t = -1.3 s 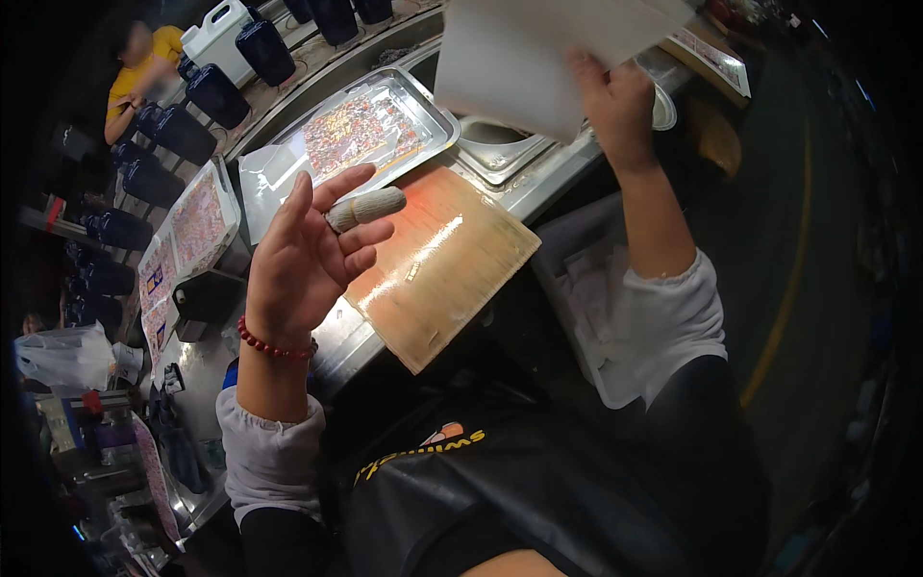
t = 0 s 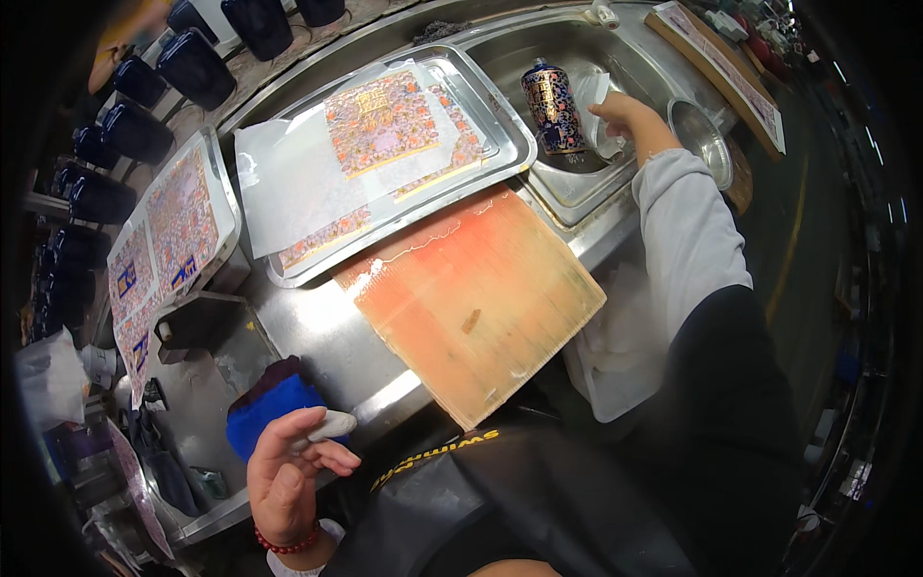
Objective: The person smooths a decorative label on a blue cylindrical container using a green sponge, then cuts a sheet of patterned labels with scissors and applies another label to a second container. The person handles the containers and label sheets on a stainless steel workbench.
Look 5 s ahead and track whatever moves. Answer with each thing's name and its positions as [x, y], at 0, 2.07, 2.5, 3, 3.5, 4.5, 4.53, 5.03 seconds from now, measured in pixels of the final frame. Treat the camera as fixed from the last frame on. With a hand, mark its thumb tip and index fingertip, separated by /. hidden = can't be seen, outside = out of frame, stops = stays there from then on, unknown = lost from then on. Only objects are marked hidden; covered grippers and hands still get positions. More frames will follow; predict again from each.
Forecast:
blue bottle with ornate floral label: [552, 108] [562, 6] outside [468, 0] [531, 7] [275, 238] [254, 283] [236, 383]
left hand: [286, 473]/[309, 407] [296, 456]/[285, 415] [349, 215]/[251, 113] outside [596, 2]/outside [314, 404]/[149, 418] [311, 436]/[162, 455] [288, 469]/[214, 462]
right hand: [583, 106]/[602, 120] outside outside [516, 51]/[496, 6] [540, 62]/[539, 25] [406, 79]/[254, 116] [353, 105]/[223, 160] [169, 322]/[168, 358]

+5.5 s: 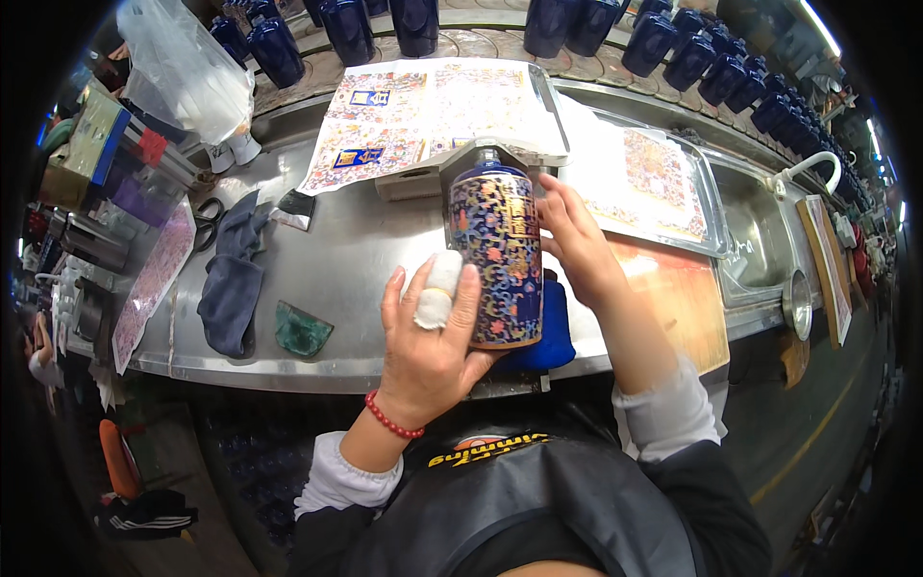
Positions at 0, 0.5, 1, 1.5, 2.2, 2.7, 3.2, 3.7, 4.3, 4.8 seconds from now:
left hand: [504, 346]/[474, 268] [507, 356]/[464, 247] [527, 386]/[472, 235] [522, 365]/[484, 240] [488, 241]/[453, 191] [506, 247]/[454, 186] [520, 257]/[453, 177] [535, 247]/[457, 169] [502, 231]/[457, 175] [488, 234]/[464, 169]
right hand: [545, 195]/[526, 188] [515, 362]/[537, 240] [515, 364]/[522, 246] [524, 336]/[523, 238] [520, 243]/[526, 194] [524, 231]/[525, 193] [539, 224]/[532, 194] [544, 225]/[531, 197] [535, 232]/[533, 195] [514, 235]/[516, 186]

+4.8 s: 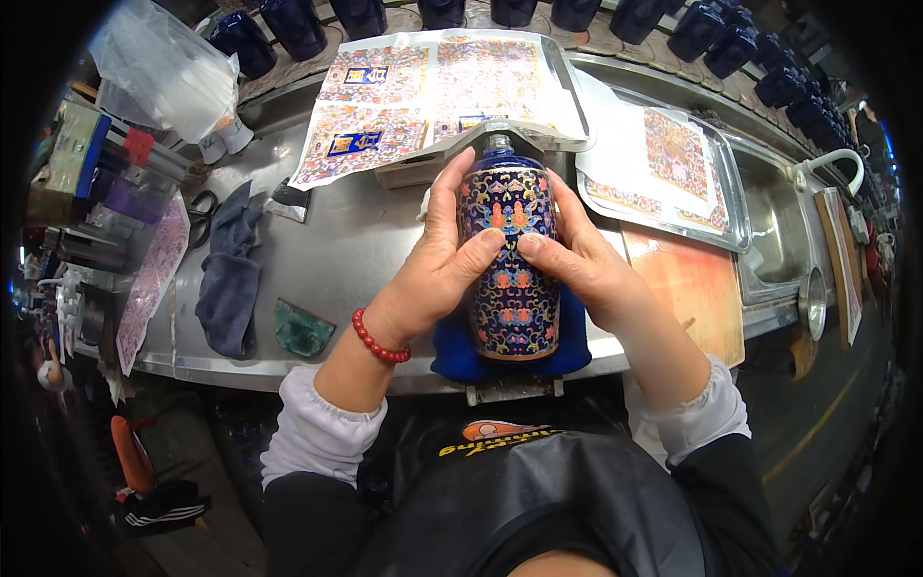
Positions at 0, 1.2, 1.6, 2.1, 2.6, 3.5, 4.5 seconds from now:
left hand: [498, 232]/[471, 155] [502, 256]/[472, 148] [503, 255]/[465, 148] [509, 267]/[457, 158] [530, 339]/[515, 216] [525, 358]/[456, 245] [517, 366]/[468, 255]
right hand: [528, 235]/[528, 174] [526, 261]/[531, 178] [530, 276]/[535, 182] [528, 265]/[540, 185] [561, 254]/[555, 195] [562, 294]/[569, 227] [545, 288]/[539, 203]

